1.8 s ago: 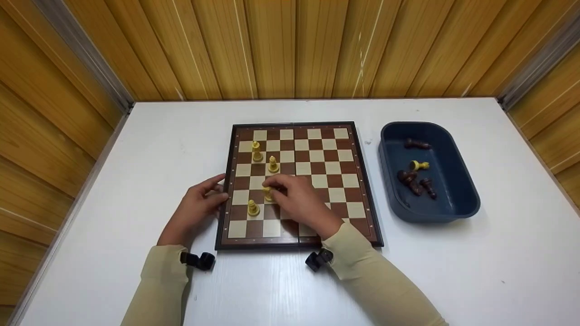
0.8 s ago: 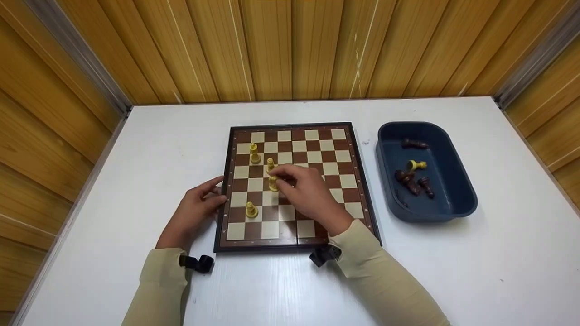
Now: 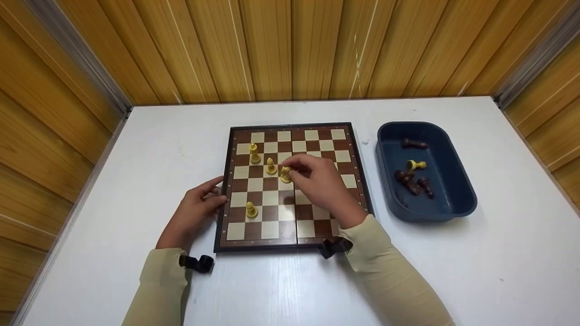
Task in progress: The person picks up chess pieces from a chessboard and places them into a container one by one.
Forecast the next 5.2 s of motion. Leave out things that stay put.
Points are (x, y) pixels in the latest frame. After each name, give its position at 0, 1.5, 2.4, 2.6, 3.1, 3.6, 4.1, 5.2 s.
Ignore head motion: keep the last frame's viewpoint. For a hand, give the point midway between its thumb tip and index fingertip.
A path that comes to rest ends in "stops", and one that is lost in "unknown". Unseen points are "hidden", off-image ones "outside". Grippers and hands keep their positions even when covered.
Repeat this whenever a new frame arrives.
yellow chess knight: (285, 175) (312, 158) (334, 148) (340, 145) (353, 141) (365, 139) (377, 137) (392, 140)
right hand: (289, 172) (318, 154) (342, 142) (348, 140) (363, 136) (375, 134) (387, 131) (402, 135)

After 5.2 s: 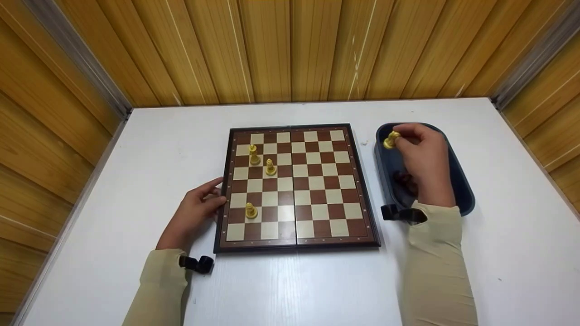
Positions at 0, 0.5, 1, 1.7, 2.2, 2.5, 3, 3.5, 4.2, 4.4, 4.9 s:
yellow chess knight: (391, 140) (392, 143) (392, 146) (392, 152) (392, 155) (386, 150) stops
right hand: (400, 136) (402, 139) (401, 142) (400, 148) (401, 151) (402, 150) (395, 149) (384, 148) (351, 153) (344, 154) (326, 158)

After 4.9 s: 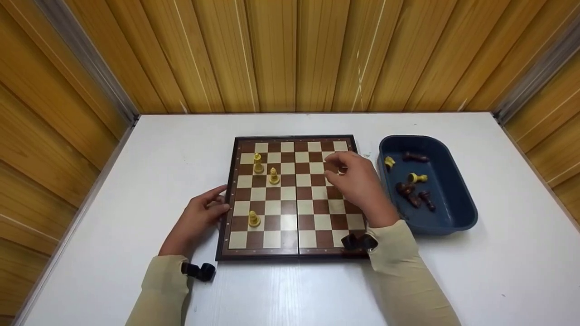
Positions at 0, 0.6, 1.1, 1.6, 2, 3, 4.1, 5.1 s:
yellow chess bishop: (254, 219) (254, 219) (254, 219) (254, 219) (254, 219) (254, 219) (253, 218) (269, 201)
right hand: (330, 169) (309, 179) (295, 188) (282, 198) (272, 205) (256, 218) (255, 216) (271, 200)

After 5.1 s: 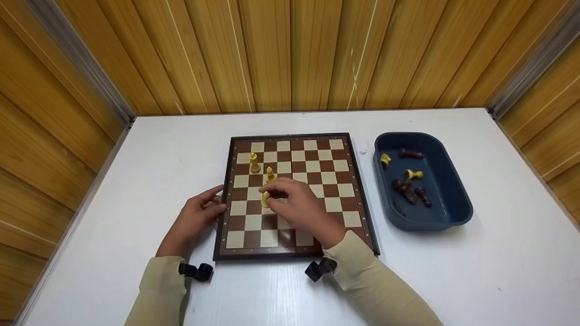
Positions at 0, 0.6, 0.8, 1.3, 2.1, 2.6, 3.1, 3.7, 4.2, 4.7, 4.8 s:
yellow chess bishop: (266, 200) (281, 188) (286, 183) (306, 168) (339, 153) (359, 148) (376, 146) (386, 147) (389, 151) stops
right hand: (267, 199) (281, 186) (288, 181) (309, 166) (344, 148) (366, 143) (382, 141) (394, 143) (396, 146) stops

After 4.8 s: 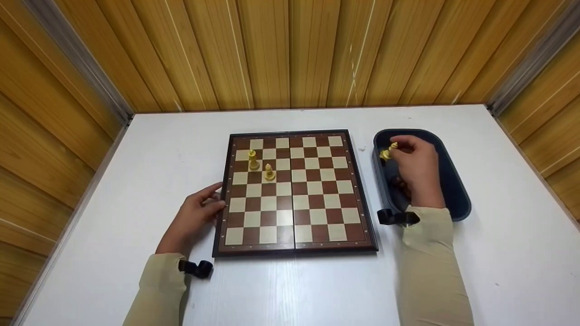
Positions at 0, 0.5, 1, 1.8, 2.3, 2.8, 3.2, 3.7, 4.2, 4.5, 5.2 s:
yellow chess bishop: (389, 151) hidden hidden hidden (406, 172) stops
right hand: (396, 146) (397, 149) (394, 149) (379, 149) (363, 151) (345, 154) (334, 157) (321, 162) (302, 164) (292, 165) (275, 167)

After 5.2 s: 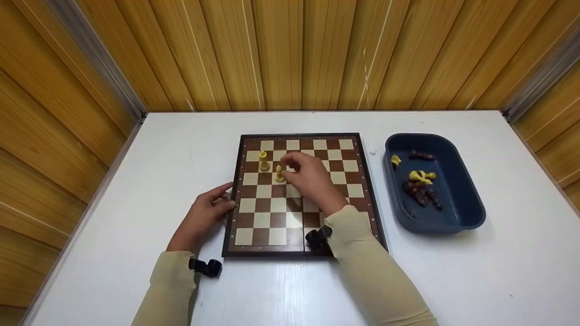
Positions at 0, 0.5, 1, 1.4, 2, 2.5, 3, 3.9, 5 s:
yellow chess bishop: (279, 175) (279, 174) (278, 175) (280, 175) (285, 175) (297, 174) (307, 176) (335, 166) (371, 158)
right hand: (286, 169) (280, 170) (281, 171) (282, 171) (290, 170) (301, 170) (312, 173) (340, 162) (378, 154)

